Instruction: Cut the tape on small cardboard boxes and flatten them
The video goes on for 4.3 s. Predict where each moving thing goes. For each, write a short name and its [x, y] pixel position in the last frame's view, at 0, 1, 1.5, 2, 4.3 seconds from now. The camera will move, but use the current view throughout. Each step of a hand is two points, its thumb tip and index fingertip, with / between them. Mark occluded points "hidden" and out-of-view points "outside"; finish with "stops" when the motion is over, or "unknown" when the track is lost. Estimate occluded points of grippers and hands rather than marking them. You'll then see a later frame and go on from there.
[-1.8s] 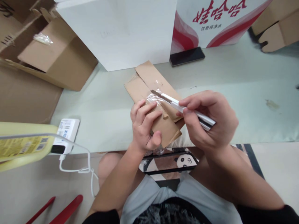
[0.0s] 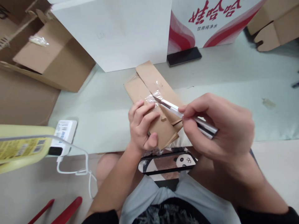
small brown cardboard box: [156, 104] [156, 103] [131, 85] [140, 91] [144, 107]
silver utility knife: [186, 116] [196, 97] [201, 90] stops
left hand: [156, 135]/[160, 114] [153, 130]/[155, 113] [127, 111]/[125, 97] [142, 120]/[134, 106] [94, 95]/[115, 95]

